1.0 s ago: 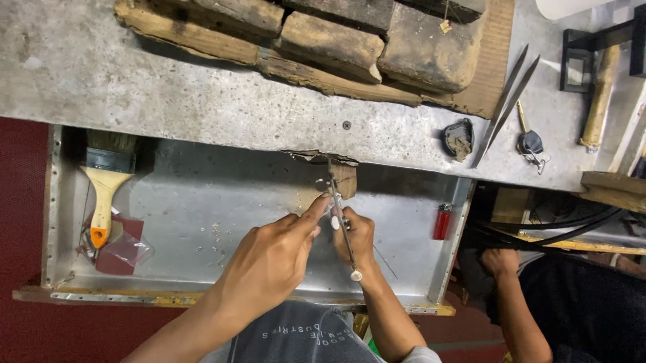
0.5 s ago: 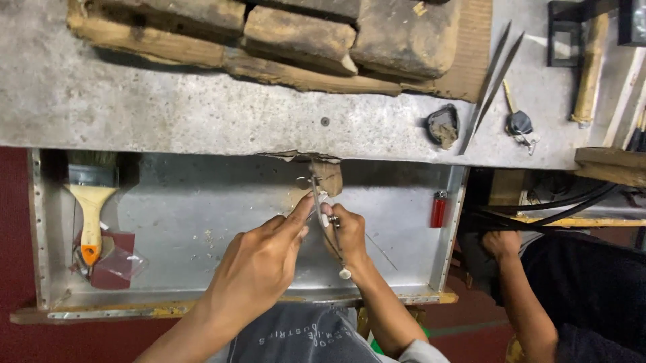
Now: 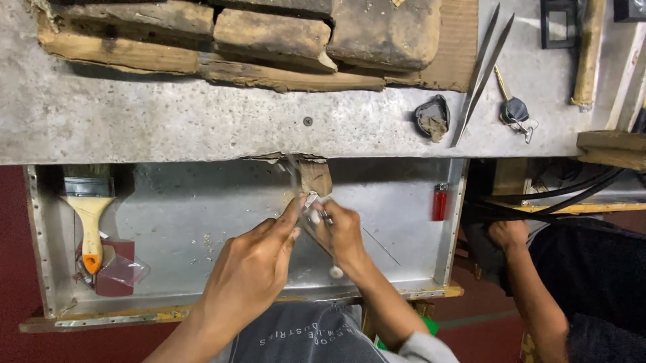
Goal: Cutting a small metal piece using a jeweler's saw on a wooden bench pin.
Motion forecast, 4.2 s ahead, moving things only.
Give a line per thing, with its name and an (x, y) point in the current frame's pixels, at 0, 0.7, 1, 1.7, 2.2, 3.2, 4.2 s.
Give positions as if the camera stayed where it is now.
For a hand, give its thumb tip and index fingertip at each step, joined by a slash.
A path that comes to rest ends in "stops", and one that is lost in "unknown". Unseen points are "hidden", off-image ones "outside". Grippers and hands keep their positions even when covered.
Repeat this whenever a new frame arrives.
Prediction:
jeweler's saw: (311, 217) (311, 218) (295, 204) (317, 231) (317, 224) (339, 240) (482, 320)
dark metal pliers: (304, 209) (307, 206) (307, 206) (305, 209) (304, 208) hidden (292, 284)
small metal piece: hidden hidden (318, 191) (317, 192) (315, 192) hidden (330, 282)
left hand: (289, 242)/(301, 194) (290, 240)/(302, 194) (292, 239)/(305, 196) (292, 240)/(302, 195) (290, 240)/(301, 196) (280, 266)/(303, 225) (289, 299)/(304, 264)
right hand: (316, 214)/(323, 218) (312, 213)/(319, 218) (321, 200)/(318, 213) (322, 227)/(326, 234) (318, 221)/(320, 227) (323, 222)/(328, 234) (327, 285)/(333, 278)

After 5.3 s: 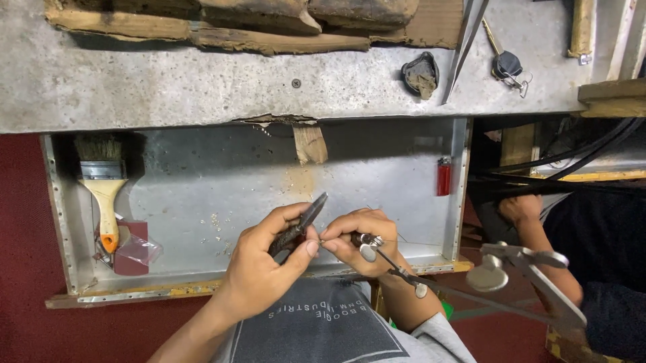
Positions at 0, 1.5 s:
jeweler's saw: (467, 282) (381, 192)
dark metal pliers: (300, 226) (172, 209)
left hand: (314, 245)/(313, 208) (174, 222)/(164, 194)
right hand: (323, 242)/(323, 235) (395, 229)/(408, 210)

